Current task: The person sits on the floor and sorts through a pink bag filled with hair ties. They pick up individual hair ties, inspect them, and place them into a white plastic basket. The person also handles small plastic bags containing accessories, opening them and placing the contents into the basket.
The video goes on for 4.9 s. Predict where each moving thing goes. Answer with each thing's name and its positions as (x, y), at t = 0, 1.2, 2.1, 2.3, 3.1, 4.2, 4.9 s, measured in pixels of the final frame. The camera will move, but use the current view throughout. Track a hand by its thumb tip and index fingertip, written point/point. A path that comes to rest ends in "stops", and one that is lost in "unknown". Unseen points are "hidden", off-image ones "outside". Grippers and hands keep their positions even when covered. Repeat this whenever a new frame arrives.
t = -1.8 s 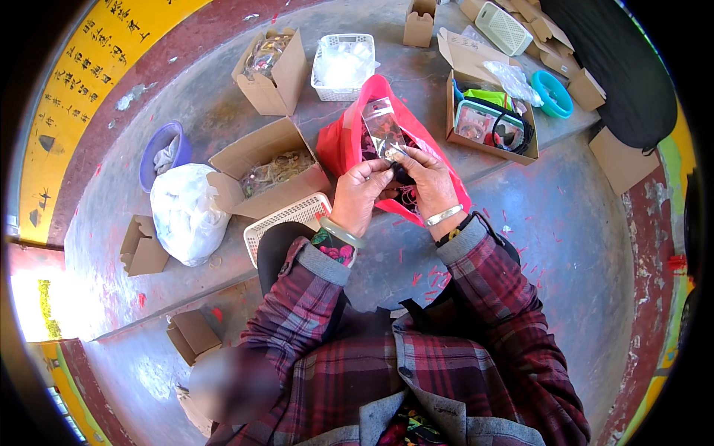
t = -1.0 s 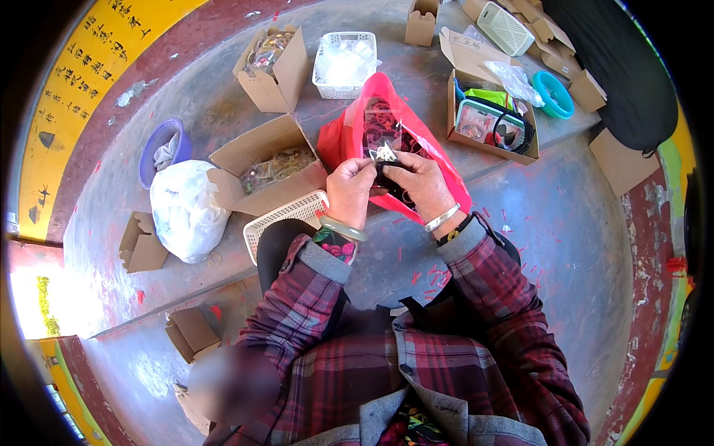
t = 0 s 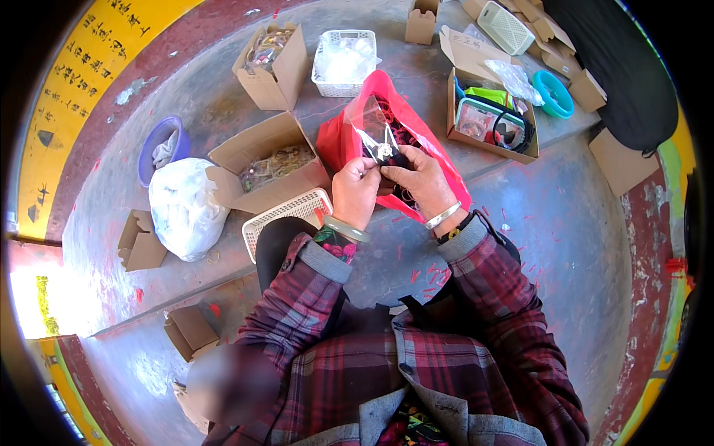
small clear plastic packet: (373, 129) (375, 129) (380, 134) (381, 139) (376, 140) (371, 140) (405, 187)
black hair ties with a pale flower charm: (390, 159) (387, 164) (387, 156) (386, 152) (380, 147) (379, 147) (405, 185)
left hand: (378, 166)/(384, 165) (378, 170)/(386, 162) (384, 172)/(387, 169) (383, 171)/(387, 170) (383, 169)/(388, 168) (392, 171)/(396, 170) (405, 201)/(406, 192)
right hand: (387, 169)/(386, 155) (398, 161)/(392, 157) (394, 171)/(393, 169) (393, 171)/(391, 166) (401, 166)/(396, 163) (400, 161)/(394, 155) (419, 184)/(411, 175)

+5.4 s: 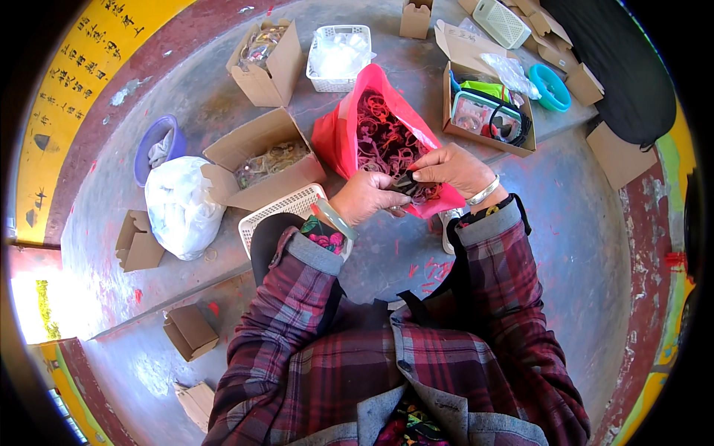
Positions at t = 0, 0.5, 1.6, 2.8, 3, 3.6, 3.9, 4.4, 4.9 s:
small clear plastic packet: (402, 186) (400, 204) (400, 212) (384, 162) (384, 162) (389, 173) (389, 170) stops
black hair ties with a pale flower charm: (403, 184) (401, 203) (400, 215) (384, 164) (384, 164) (390, 174) stops
left hand: (405, 201)/(408, 195) (410, 209)/(417, 208) (411, 208)/(417, 203) (369, 147)/(383, 146) (372, 152)/(381, 150) (380, 158)/(389, 155) (374, 155)/(384, 154) (375, 156)/(385, 154) (369, 153)/(378, 154)
right hand: (417, 177)/(410, 173) (415, 200)/(418, 195) (404, 190)/(400, 180) (389, 172)/(385, 174) (390, 173)/(387, 175) (399, 157)/(396, 154) (401, 153)/(398, 151) (403, 150)/(402, 149) (397, 152)/(395, 153)

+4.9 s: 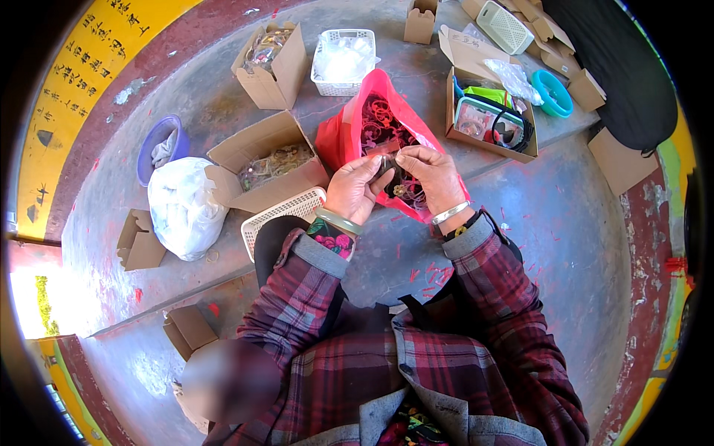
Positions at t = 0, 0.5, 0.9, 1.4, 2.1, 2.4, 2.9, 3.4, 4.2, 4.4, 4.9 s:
small clear plastic packet: (390, 171) (391, 170) (388, 170) (388, 187) (384, 202) stops
left hand: (372, 158)/(381, 158) (376, 159)/(387, 156) (375, 161)/(386, 158) (388, 175)/(398, 171) (386, 185)/(392, 185) (385, 187)/(391, 187) (387, 187)/(394, 188) (384, 186)/(393, 188) (384, 187)/(395, 187) (384, 186)/(393, 185) (388, 178)/(395, 178)
right hand: (400, 157)/(398, 158) (408, 152)/(399, 156) (411, 151)/(407, 144) (397, 175)/(395, 169) (392, 191)/(395, 185) (393, 191)/(397, 186) (394, 191)/(398, 187) (394, 190)/(398, 187) (393, 188)/(397, 185) (392, 187)/(396, 185) (394, 180)/(397, 179)

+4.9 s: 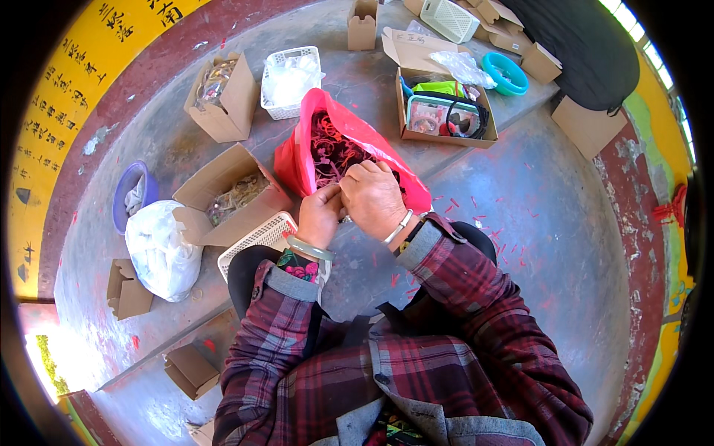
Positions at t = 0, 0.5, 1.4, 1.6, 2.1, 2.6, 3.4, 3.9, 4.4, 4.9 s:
small clear plastic packet: (344, 214) (345, 200) hidden hidden (360, 203) (348, 194) stops
right hand: (347, 194)/(350, 192) (351, 185)/(351, 181) (356, 188)/(359, 189) (355, 188)/(359, 189) (356, 182)/(356, 182) (411, 172)/(407, 173) (498, 266)/(504, 266) (504, 277)/(500, 268) (517, 257)/(515, 254) (516, 236)/(510, 226)

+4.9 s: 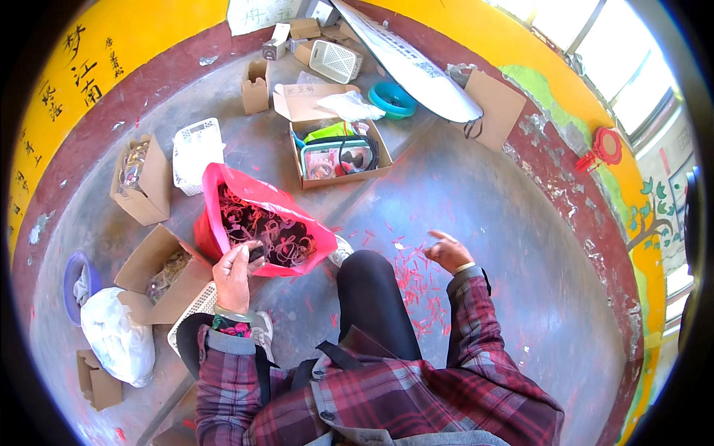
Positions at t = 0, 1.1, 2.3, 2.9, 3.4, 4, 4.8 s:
small clear plastic packet: (257, 253) (262, 253) (277, 256) (278, 260) (277, 261) (273, 256) (271, 253)
black hair ties with a pale flower charm: (257, 253) (262, 253) (278, 258) (279, 263) (279, 264) (274, 260) (272, 255)
left hand: (243, 248)/(254, 243) (247, 245)/(257, 238) (263, 247)/(267, 242) (262, 250)/(270, 246) (256, 250)/(264, 246) (256, 248)/(262, 244) (253, 242)/(265, 238)
right hand: (432, 244)/(424, 238) (331, 241)/(323, 220) (278, 243)/(275, 240) (280, 246)/(272, 239) (282, 248)/(273, 246) (282, 240)/(271, 235) (275, 235)/(275, 237)

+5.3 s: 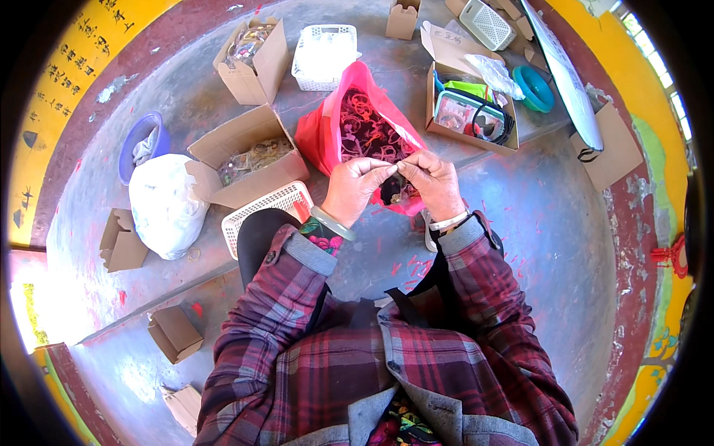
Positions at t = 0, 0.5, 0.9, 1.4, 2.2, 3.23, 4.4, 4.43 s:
small clear plastic packet: (394, 186) (396, 184) (394, 181) (400, 179) (223, 149) hidden hidden hidden
black hair ties with a pale flower charm: (393, 190) (396, 189) (393, 185) (400, 182) (222, 150) hidden hidden hidden
left hand: (391, 168)/(393, 165) (387, 167)/(391, 169) (382, 165)/(385, 167) (391, 165)/(394, 164) (215, 140)/(218, 136) (250, 220)/(248, 224) (290, 227)/(274, 212) (289, 227)/(273, 212)
right hand: (400, 166)/(401, 168) (405, 162)/(403, 170) (406, 160)/(402, 163) (415, 161)/(410, 163) (407, 154)/(397, 166) (417, 154)/(414, 170) (396, 169)/(396, 186) (396, 169)/(396, 186)

